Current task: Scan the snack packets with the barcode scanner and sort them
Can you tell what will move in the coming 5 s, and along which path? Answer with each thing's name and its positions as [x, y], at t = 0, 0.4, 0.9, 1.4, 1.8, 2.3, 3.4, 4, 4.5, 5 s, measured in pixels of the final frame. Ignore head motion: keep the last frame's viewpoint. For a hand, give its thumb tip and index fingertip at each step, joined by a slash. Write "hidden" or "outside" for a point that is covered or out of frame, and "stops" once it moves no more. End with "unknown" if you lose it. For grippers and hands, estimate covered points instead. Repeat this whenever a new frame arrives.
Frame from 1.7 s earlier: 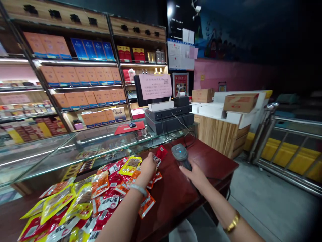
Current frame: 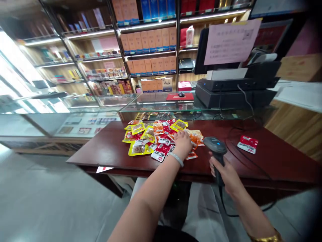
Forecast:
gray handheld barcode scanner: [216, 151] [212, 156] [220, 156] [229, 152] [229, 148] [223, 145] [228, 146] [225, 143] [224, 144] [223, 145]
orange snack packet: [195, 135] [198, 135] [198, 135] [217, 132] [237, 129] stops
orange snack packet: hidden hidden hidden hidden [188, 133] [195, 131] [241, 134] stops
orange snack packet: hidden hidden hidden [207, 135] [207, 135] [207, 135] [205, 132] [205, 129] [220, 131] [220, 131]
left hand: [196, 144]/[185, 136] [192, 144]/[188, 138] [197, 146]/[192, 141] unknown
right hand: [209, 156]/[209, 153] [205, 160]/[205, 156] [210, 160]/[206, 155] [219, 156]/[214, 155] [219, 154]/[214, 153] [214, 151]/[208, 150] [218, 151]/[213, 151] [216, 150]/[209, 150] [214, 151]/[209, 152] [214, 152]/[209, 152]

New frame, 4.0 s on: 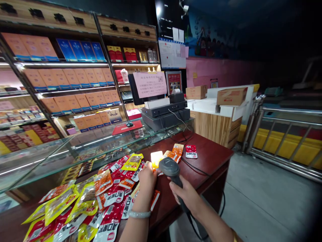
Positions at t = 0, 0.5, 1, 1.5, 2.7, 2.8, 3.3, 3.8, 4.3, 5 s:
orange snack packet: [156, 159] [168, 156] stops
orange snack packet: hidden [147, 165] [150, 167] [152, 168] [154, 162] [154, 162] [168, 156] stops
small yellow snack packet: [133, 162] [133, 162] [133, 162] [133, 162] [133, 162] [133, 162] [133, 162] [141, 159] [151, 163] [154, 163]
left hand: [156, 170]/[152, 167] [158, 170]/[157, 157] [153, 172]/[143, 171] [153, 171]/[143, 171] [153, 168]/[147, 165] [153, 168]/[147, 166] [150, 164]/[144, 155] [150, 168]/[147, 172] [152, 166]/[152, 168] [151, 170]/[147, 166]
right hand: [170, 181]/[168, 180] [170, 182]/[168, 182] [169, 183]/[169, 183] [169, 183]/[168, 184] [169, 182]/[168, 183] [169, 183]/[168, 184] stops

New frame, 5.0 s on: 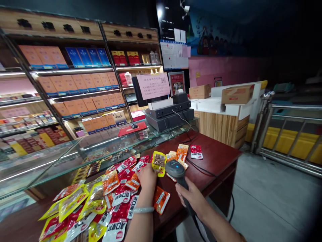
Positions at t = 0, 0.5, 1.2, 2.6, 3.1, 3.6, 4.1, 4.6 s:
gray handheld barcode scanner: [177, 173] [180, 171] [185, 172] [192, 166] [189, 170] [185, 165] [185, 165] [192, 168]
small yellow snack packet: [158, 163] [161, 163] [165, 159] hidden [172, 149] stops
red and white snack packet: hidden hidden hidden [157, 159] [157, 159] [161, 154] [167, 156] [177, 155]
left hand: [156, 171]/[152, 167] [155, 168]/[154, 167] [160, 161]/[159, 164] unknown
right hand: [176, 183]/[176, 185] [177, 180]/[178, 182] [183, 182]/[184, 186] [189, 173]/[189, 174] [187, 177]/[188, 181] [184, 173]/[180, 172] [184, 173]/[182, 173] [189, 175]/[190, 178]

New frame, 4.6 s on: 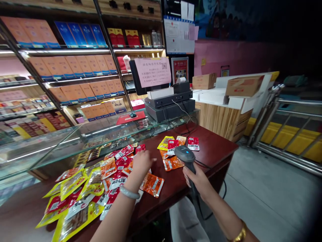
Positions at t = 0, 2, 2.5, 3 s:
gray handheld barcode scanner: [187, 159] [176, 183] [179, 176] [187, 173]
orange snack packet: [152, 184] [154, 174] [159, 163] [179, 141]
right hand: [183, 166]/[184, 169] [173, 196]/[172, 194] [177, 188]/[177, 187] [184, 182]/[184, 181]

